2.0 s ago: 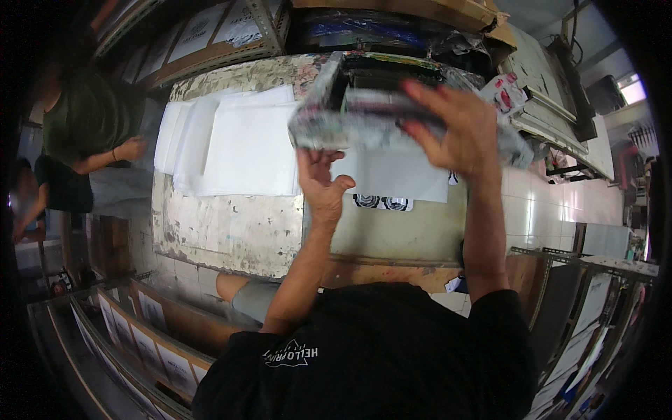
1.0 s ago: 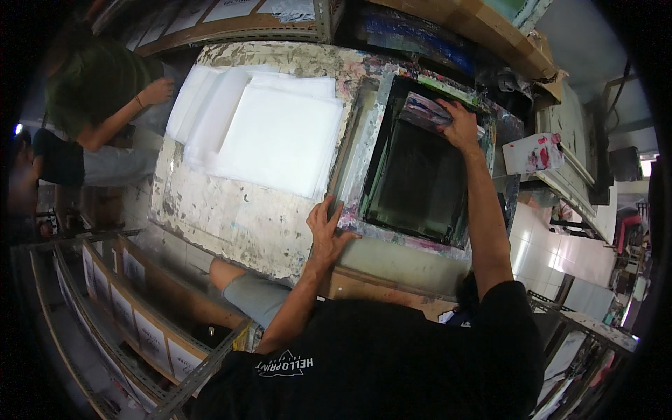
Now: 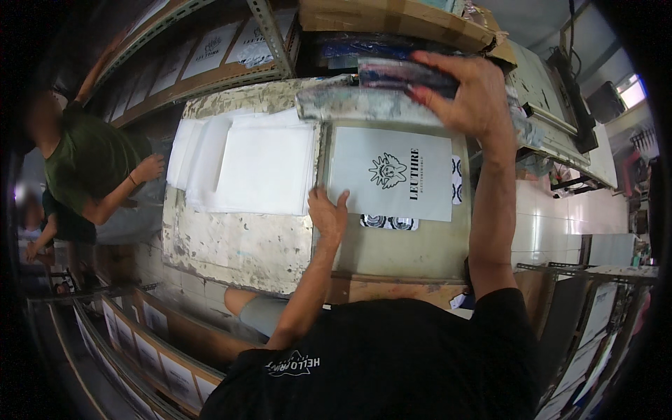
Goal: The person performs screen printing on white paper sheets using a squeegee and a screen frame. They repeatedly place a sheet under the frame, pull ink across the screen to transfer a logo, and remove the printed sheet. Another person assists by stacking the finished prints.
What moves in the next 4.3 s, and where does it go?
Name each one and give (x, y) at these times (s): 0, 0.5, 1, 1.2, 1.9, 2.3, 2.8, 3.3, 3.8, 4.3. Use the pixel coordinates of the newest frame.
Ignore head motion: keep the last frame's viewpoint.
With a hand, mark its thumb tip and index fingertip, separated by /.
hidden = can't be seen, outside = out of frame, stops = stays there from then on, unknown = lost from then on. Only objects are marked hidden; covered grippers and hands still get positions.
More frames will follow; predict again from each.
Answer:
ink-stained screen printing frame: (410, 103) (405, 77) (387, 81) (383, 80) (385, 78) (401, 81) (412, 85) (409, 87) (400, 151) (400, 160)
ink-stained squeegee: (410, 73) (410, 48) (412, 50) (407, 49) (412, 47) (407, 49) (409, 51) (407, 55) (411, 188) (402, 164)
white paper sheet: (393, 173) (346, 167) (229, 224) (225, 233) (170, 204) (170, 204) (170, 204) (170, 204) hidden hidden
white paper sheet: (267, 168) (267, 168) (267, 168) (267, 168) (268, 166) (371, 173) (393, 174) (392, 174) hidden hidden
left hand: (343, 190)/(325, 183) (285, 195)/(285, 199) (184, 252)/(183, 257) (195, 243)/(187, 250) (308, 182)/(305, 178) (389, 203)/(391, 184) (406, 210)/(413, 192) (411, 216)/(417, 196) (359, 230)/(331, 197) (355, 242)/(331, 216)
right hand: (417, 96)/(419, 60) (422, 58)/(421, 28) (425, 62)/(429, 35) (422, 63)/(425, 34) (422, 62)/(426, 33) (420, 62)/(423, 32) (418, 63)/(425, 40) (417, 69)/(425, 44) (405, 196)/(400, 173) (402, 176)/(396, 146)

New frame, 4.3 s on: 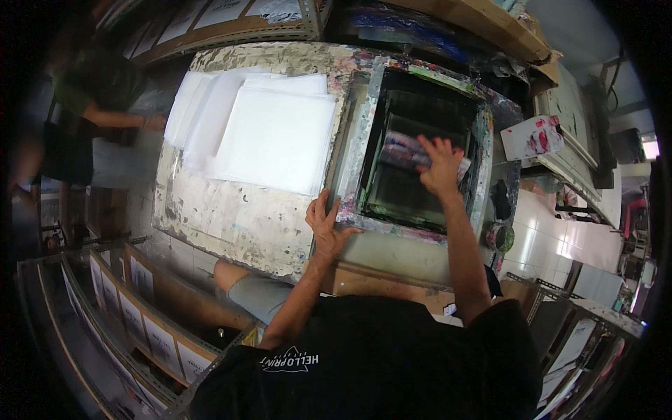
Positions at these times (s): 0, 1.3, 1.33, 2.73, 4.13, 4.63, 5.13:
ink-stained screen printing frame: (422, 152) (464, 111) (464, 105) (435, 73) (463, 89) (440, 147) (421, 152)
ink-stained squeegee: (423, 156) (472, 82) (474, 72) (475, 49) (470, 52) (443, 185) (416, 183)
white paper sheet: (276, 139) (276, 139) (276, 139) (279, 134) (413, 167) hidden hidden
left hand: (359, 230)/(339, 200) (354, 173)/(332, 160) (353, 177)/(333, 166) (307, 175)/(299, 165) (420, 208)/(428, 191) (380, 209)/(338, 158) (359, 229)/(338, 198)
right hand: (421, 169)/(421, 137) (474, 110)/(487, 67) (476, 101)/(489, 60) (487, 75)/(497, 40) (478, 77)/(493, 43) (439, 193)/(443, 167) (413, 196)/(410, 165)

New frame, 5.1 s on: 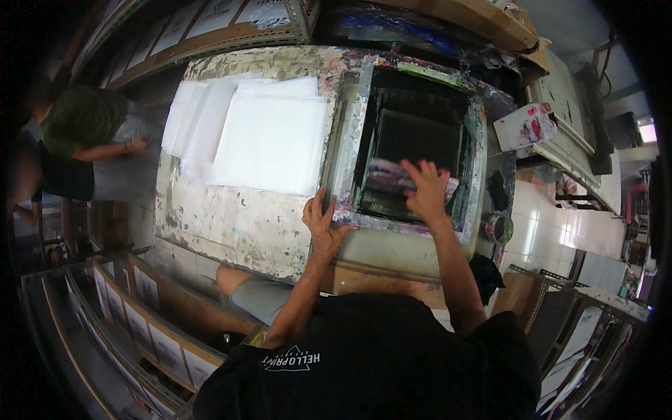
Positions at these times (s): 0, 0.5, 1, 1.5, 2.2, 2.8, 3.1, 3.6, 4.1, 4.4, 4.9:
ink-stained screen printing frame: (415, 147) (415, 147) (420, 149) (450, 91) (429, 70) (424, 72) (428, 71) (427, 73) (424, 74) (435, 82) (452, 95)
ink-stained squeegee: (412, 180) (429, 93) (426, 185) (458, 60) (462, 47) (461, 46) (461, 45) (460, 47) (458, 49) (457, 54) (455, 56)
white paper sheet: hidden hidden hidden (420, 173) (271, 180) (202, 232) stops
white paper sheet: (271, 143) (271, 143) (271, 143) (271, 143) (271, 143) (274, 134) (272, 131) (273, 142) (295, 139) (388, 163) (405, 163)
left hand: (357, 229)/(335, 199) (358, 229)/(337, 200) (357, 222)/(331, 196) (346, 180)/(332, 173) (211, 206)/(212, 205) (300, 177)/(292, 170) (296, 154)/(292, 154) (292, 149)/(289, 150) (349, 165)/(346, 155) (400, 194)/(399, 170) (415, 198)/(421, 173)
right hand: (409, 193)/(405, 162) (429, 103)/(424, 79) (424, 191)/(415, 169) (466, 89)/(476, 45) (475, 71)/(483, 34) (472, 73)/(481, 34) (473, 74)/(482, 37) (472, 76)/(482, 38) (472, 79)/(483, 39) (471, 80)/(480, 40) (467, 83)/(478, 44)

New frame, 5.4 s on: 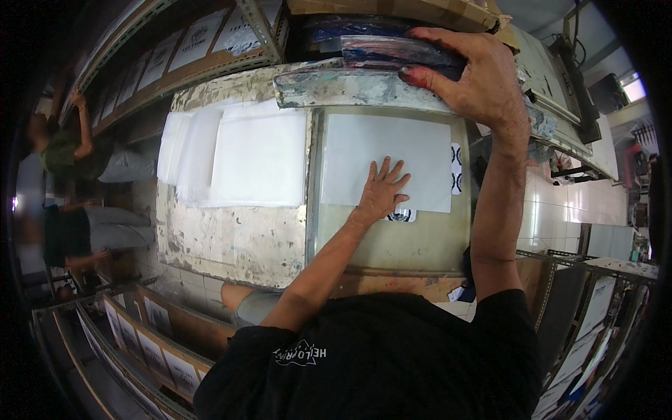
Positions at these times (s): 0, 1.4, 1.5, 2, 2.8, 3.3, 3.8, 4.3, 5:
ink-stained screen printing frame: (405, 89) (396, 149) (396, 149) (398, 134) (403, 68) (386, 66) (385, 63) (389, 66) (408, 70)
ink-stained squeegee: (399, 52) (399, 93) (400, 102) (404, 180) (393, 35) (396, 34) (395, 30) (389, 31) (389, 31)
white paper sheet: (386, 164) hidden hidden hidden (343, 154) (238, 198) (155, 197) stops
white paper sheet: (259, 161) (259, 161) (259, 161) (259, 161) (259, 161) (259, 161) (251, 163) (333, 163) (386, 163)
left hand: (406, 198)/(408, 175) (352, 235)/(326, 207) (352, 235)/(325, 207) (341, 199)/(310, 178) (273, 186)/(274, 188) (188, 237)/(183, 246) (281, 182)/(277, 181) (359, 190)/(355, 171) (406, 203)/(412, 184)
right hand: (406, 77)/(415, 38) (402, 102)/(393, 79) (402, 107)/(392, 88) (400, 196)/(398, 163) (401, 48)/(411, 18) (403, 47)/(412, 15) (407, 44)/(417, 13) (408, 43)/(417, 11) (402, 42)/(419, 17)

